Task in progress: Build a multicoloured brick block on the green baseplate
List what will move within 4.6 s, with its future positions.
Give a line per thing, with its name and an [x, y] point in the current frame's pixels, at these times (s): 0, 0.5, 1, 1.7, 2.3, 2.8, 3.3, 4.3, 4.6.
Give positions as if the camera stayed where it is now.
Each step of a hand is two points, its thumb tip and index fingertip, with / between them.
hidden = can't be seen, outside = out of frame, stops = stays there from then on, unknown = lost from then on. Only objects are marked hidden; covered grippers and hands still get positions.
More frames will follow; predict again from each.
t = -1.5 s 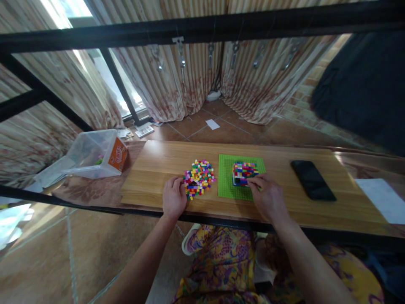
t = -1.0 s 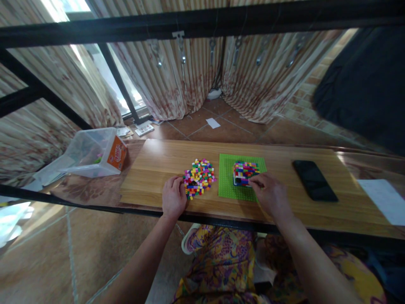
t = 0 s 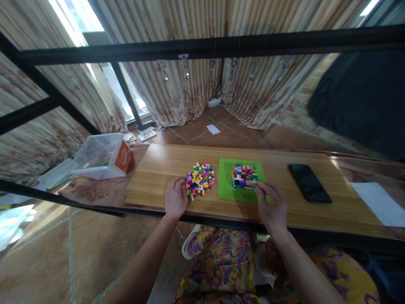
pile of small multicoloured bricks: [201, 180] [201, 180] [201, 180] [201, 180] [201, 180] [201, 180] [201, 180] [199, 182] [197, 187]
small toy brick: hidden hidden [208, 190] [244, 174] [241, 174] [241, 175] [242, 175] hidden hidden
left hand: [183, 185]/[186, 183] [184, 186]/[186, 183] [184, 186]/[187, 183] [185, 186]/[187, 183] [185, 186]/[187, 183] [185, 186]/[186, 183] [185, 186]/[187, 183] [205, 202]/[192, 178] [205, 202]/[191, 176]
right hand: [258, 188]/[253, 184] [216, 196]/[211, 195] [209, 191]/[207, 195] [246, 176]/[242, 177] [242, 174]/[239, 175] [242, 174]/[240, 176] [244, 174]/[242, 177] [200, 167]/[200, 161] [193, 172]/[191, 169]

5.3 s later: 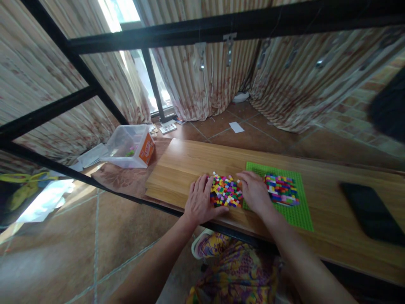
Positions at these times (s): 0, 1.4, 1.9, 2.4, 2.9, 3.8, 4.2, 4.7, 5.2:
small red brick: [239, 181] [282, 186] [271, 185] [272, 186] hidden hidden hidden hidden hidden
small pink brick: hidden hidden hidden hidden hidden [236, 182] [240, 205] [253, 215] [261, 212]
small yellow brick: hidden hidden hidden hidden hidden [234, 184] [238, 207] [251, 214] [251, 214]
left hand: [228, 210]/[214, 178] [224, 204]/[213, 179] [224, 203]/[212, 178] [224, 203]/[213, 178] [224, 205]/[212, 179] [220, 201]/[210, 178] [237, 209]/[237, 208] [253, 218]/[251, 221] [251, 217]/[251, 220]
right hand: [239, 179]/[232, 177] [283, 189]/[277, 187] [275, 183]/[271, 185] [274, 186]/[269, 187] [262, 186]/[255, 183] [235, 180]/[234, 182] [241, 203]/[240, 203] [256, 215]/[252, 213] [265, 210]/[260, 211]

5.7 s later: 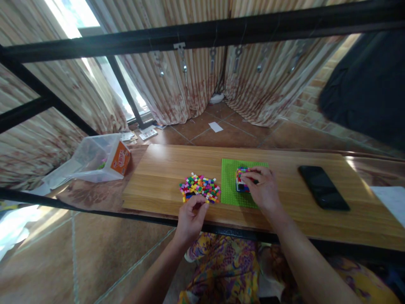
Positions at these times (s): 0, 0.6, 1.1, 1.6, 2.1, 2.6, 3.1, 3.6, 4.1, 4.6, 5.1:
small yellow brick: [208, 202] [220, 197] [229, 183] [239, 177] [239, 176] [239, 174] [239, 173] hidden hidden hidden hidden
small toy brick: hidden hidden hidden hidden hidden hidden hidden hidden [213, 175] [233, 174] [248, 179]
left hand: [207, 204]/[208, 205] [223, 200]/[221, 200] [229, 184]/[231, 183] [237, 177]/[241, 177] [238, 178]/[240, 175] [239, 173]/[239, 174] [239, 173]/[239, 175] [198, 172]/[203, 169] [214, 180]/[214, 179] [230, 175]/[233, 177] [248, 180]/[251, 182]
right hand: [243, 175]/[241, 177] [243, 175]/[241, 177] [263, 183]/[261, 183] [271, 189]/[267, 190] [275, 188]/[271, 189] [276, 185]/[272, 186] [265, 189]/[259, 178] [270, 191]/[265, 175] [271, 191]/[266, 179] [268, 180]/[262, 173] [266, 180]/[260, 174]

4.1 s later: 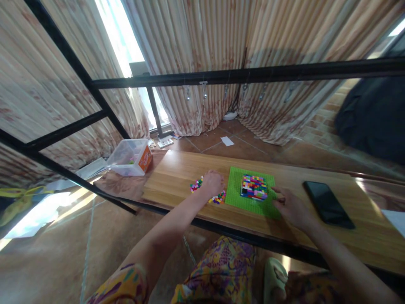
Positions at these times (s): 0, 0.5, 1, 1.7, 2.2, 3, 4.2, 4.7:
small toy brick: [221, 180] [238, 180] [251, 185] [249, 183] [248, 181] hidden hidden hidden
left hand: [221, 183]/[221, 183] [235, 180]/[238, 182] [251, 186]/[255, 188] [250, 187]/[251, 181] [250, 183]/[247, 177] [239, 182]/[237, 176] [222, 186]/[223, 190] [223, 189]/[226, 190]
right hand: [273, 200]/[270, 189] [271, 188]/[266, 182] [269, 188]/[264, 182] [268, 188]/[263, 183] [268, 191]/[262, 181] [264, 199]/[261, 175] [256, 198]/[257, 176] [256, 198]/[256, 176]

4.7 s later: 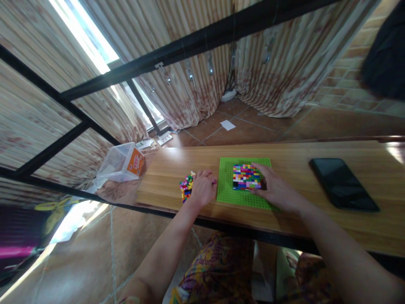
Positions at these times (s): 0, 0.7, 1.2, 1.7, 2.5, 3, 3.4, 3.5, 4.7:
small toy brick: [214, 182] [230, 179] [241, 177] [242, 176] hidden hidden hidden hidden hidden
small toy brick: hidden hidden hidden hidden hidden hidden hidden [214, 179] [238, 176]
left hand: [214, 183]/[218, 184] [227, 180]/[230, 180] [239, 177]/[242, 177] [241, 177]/[242, 175] [237, 178]/[237, 173] [209, 181]/[213, 180] [211, 180]/[214, 180] [212, 178]/[214, 180] [238, 177]/[239, 179]

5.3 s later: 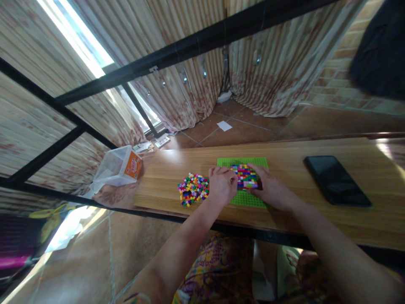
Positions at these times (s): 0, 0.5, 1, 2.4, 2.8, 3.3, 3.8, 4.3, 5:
small toy brick: hidden hidden [204, 182] [232, 178] [231, 176] [233, 174] hidden hidden hidden
left hand: [235, 177]/[236, 182] [203, 184]/[207, 182] [203, 182]/[206, 181] [232, 179]/[234, 180] [229, 176]/[232, 180] [234, 174]/[231, 179] [226, 172]/[226, 177] [206, 183]/[209, 182] [212, 176]/[216, 180]

